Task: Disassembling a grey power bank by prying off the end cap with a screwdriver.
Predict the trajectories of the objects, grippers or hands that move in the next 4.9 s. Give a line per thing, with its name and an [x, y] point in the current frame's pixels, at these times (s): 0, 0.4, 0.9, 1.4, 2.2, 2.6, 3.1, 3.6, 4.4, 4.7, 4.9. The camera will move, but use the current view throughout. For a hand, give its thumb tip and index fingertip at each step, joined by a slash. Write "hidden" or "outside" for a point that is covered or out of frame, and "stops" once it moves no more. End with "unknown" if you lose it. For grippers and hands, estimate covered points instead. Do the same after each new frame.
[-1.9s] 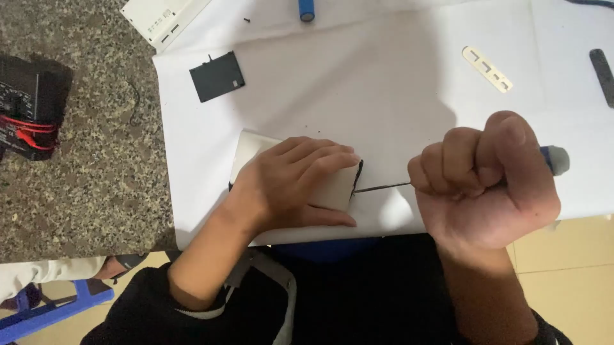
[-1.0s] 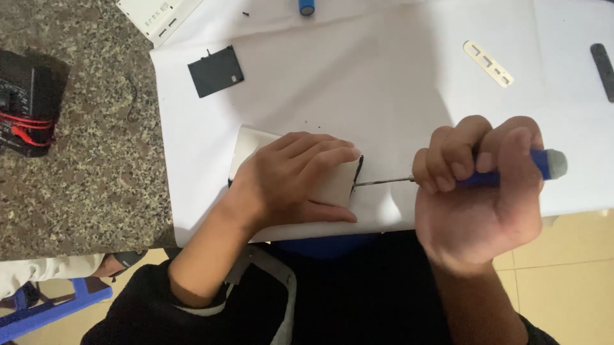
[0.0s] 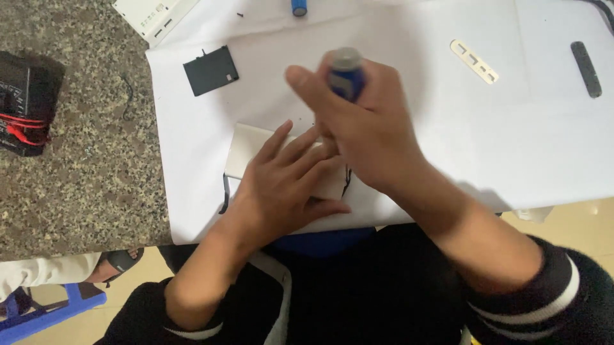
blue and grey screwdriver: [345, 84] [292, 85] [436, 111] [474, 164] [504, 159] [490, 124] [463, 129] [419, 112] [361, 88] [347, 86] [334, 82]
right hand: [292, 71]/[332, 108] [248, 89]/[299, 114] [385, 85]/[417, 129] [490, 107]/[478, 167] [469, 128]/[466, 159] [452, 82]/[454, 144] [412, 91]/[425, 142] [365, 87]/[393, 134] [317, 78]/[349, 116] [305, 80]/[346, 117] [297, 81]/[338, 113]

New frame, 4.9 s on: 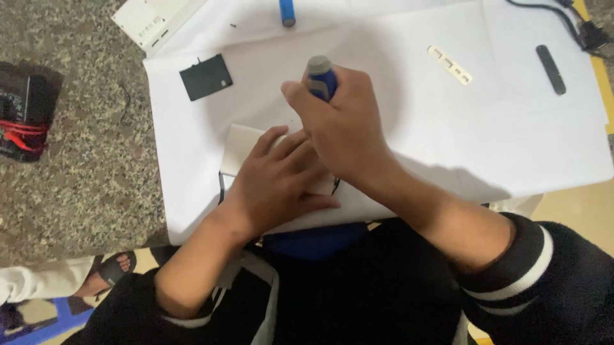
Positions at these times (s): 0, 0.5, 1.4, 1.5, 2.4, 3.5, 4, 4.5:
blue and grey screwdriver: [321, 84] [306, 85] [472, 135] [461, 141] [405, 126] [481, 136] [456, 131] [456, 128]
left hand: [343, 201]/[335, 152] [343, 199]/[333, 154] [345, 195]/[340, 147] [345, 196]/[340, 141] [347, 192]/[336, 138] stops
right hand: [288, 84]/[325, 112] [279, 90]/[322, 113] [479, 86]/[474, 138] [462, 99]/[469, 142] [355, 102]/[383, 140] [438, 110]/[446, 141] [416, 103]/[424, 136] [419, 98]/[423, 133]

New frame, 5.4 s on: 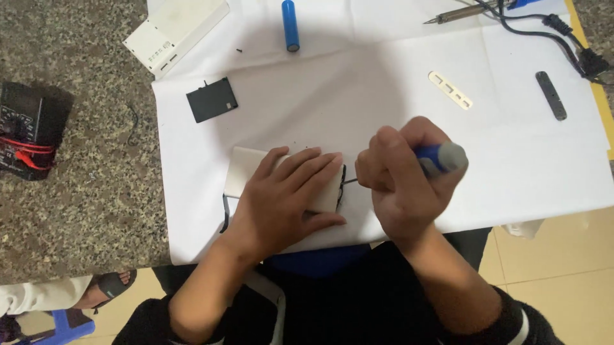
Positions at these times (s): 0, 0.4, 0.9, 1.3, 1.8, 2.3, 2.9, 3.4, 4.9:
blue and grey screwdriver: [430, 161] [407, 130] [355, 116] [476, 128] [468, 150] [393, 145] [448, 126] [440, 136] [365, 203]
left hand: [351, 217]/[340, 159] [351, 219]/[340, 160] [351, 218]/[337, 167] [348, 218]/[338, 162] [351, 214]/[340, 159] [351, 213]/[339, 162] [352, 213]/[338, 158] [352, 213]/[339, 159] [346, 225]/[327, 149]
right hand: [387, 128]/[408, 163] [354, 110]/[383, 150] [303, 112]/[339, 143] [428, 108]/[450, 149] [428, 123]/[436, 160] [340, 125]/[373, 159] [403, 98]/[423, 136] [399, 109]/[412, 142] [376, 203]/[340, 184]

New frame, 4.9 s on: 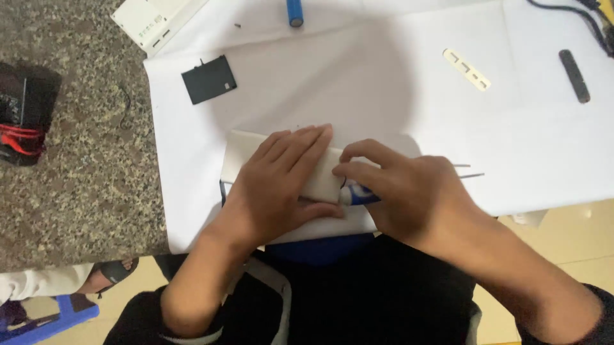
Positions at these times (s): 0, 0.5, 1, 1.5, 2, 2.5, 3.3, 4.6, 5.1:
blue and grey screwdriver: [368, 193] [372, 212] [371, 205] [370, 191] [375, 215] [560, 190] [485, 179] [340, 117] [274, 112]
left hand: [349, 215]/[329, 135] [350, 210]/[331, 137] [349, 209]/[331, 138] [352, 211]/[331, 144] [353, 210]/[329, 145] [344, 210]/[324, 149] [350, 208]/[328, 143] [350, 210]/[323, 155] [344, 203]/[328, 159]
right hand: [381, 192]/[343, 172] [387, 199]/[347, 176] [375, 180]/[357, 161] [373, 179]/[354, 172] [388, 204]/[362, 190] [577, 188]/[579, 185] [520, 148]/[463, 199] [283, 126]/[336, 158] [253, 141]/[300, 143]

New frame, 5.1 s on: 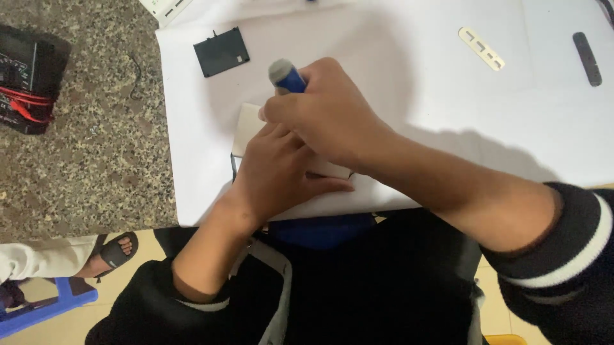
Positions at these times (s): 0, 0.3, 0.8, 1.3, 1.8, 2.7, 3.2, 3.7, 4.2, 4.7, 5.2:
blue and grey screwdriver: [290, 82] [445, 83] [555, 112] [511, 125] [487, 125] [412, 95] [436, 77] [518, 130] [480, 127] [360, 130] [266, 127]
left hand: [353, 182]/[339, 137] [361, 189]/[343, 121] [359, 190]/[344, 122] [361, 189]/[346, 122] [361, 189]/[346, 123] [361, 188]/[346, 128] [361, 188]/[345, 127] [358, 185]/[343, 129] [356, 193]/[346, 124] [345, 179]/[331, 135] [342, 163]/[324, 118]
right hand: [267, 113]/[316, 113] [373, 91]/[413, 123] [462, 125]/[499, 143] [451, 114]/[485, 145] [423, 114]/[457, 143] [348, 95]/[402, 137] [372, 77]/[419, 118] [462, 110]/[484, 154] [412, 112]/[452, 151] [312, 146]/[338, 158] [265, 149]/[301, 146]

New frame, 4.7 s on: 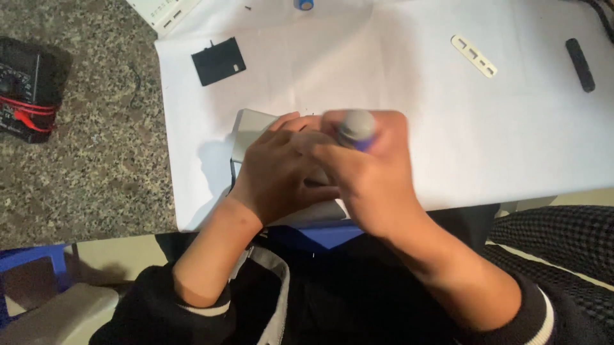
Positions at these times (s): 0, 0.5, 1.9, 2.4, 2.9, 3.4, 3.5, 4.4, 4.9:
blue and grey screwdriver: [355, 137] [265, 135] [312, 251] [244, 244] [567, 182] [429, 160] [426, 170] [456, 203] [544, 174]
grey power bank: [293, 151] [294, 153] [294, 152] [297, 152] [301, 153] [332, 147] [333, 150] [340, 159] [340, 198]
left hand: [343, 183]/[329, 140] [340, 168]/[322, 124] [342, 178]/[339, 129] [357, 194]/[340, 132] [360, 200]/[342, 128] [309, 192]/[351, 116] [307, 190]/[346, 118] [347, 200]/[359, 114] [383, 280]/[365, 139]
right hand: [309, 152]/[334, 164] [264, 156]/[299, 153] [274, 236]/[324, 252] [261, 252]/[270, 245] outside [350, 179]/[362, 104] [344, 188]/[358, 122] [401, 150]/[383, 166] [544, 179]/[490, 141]

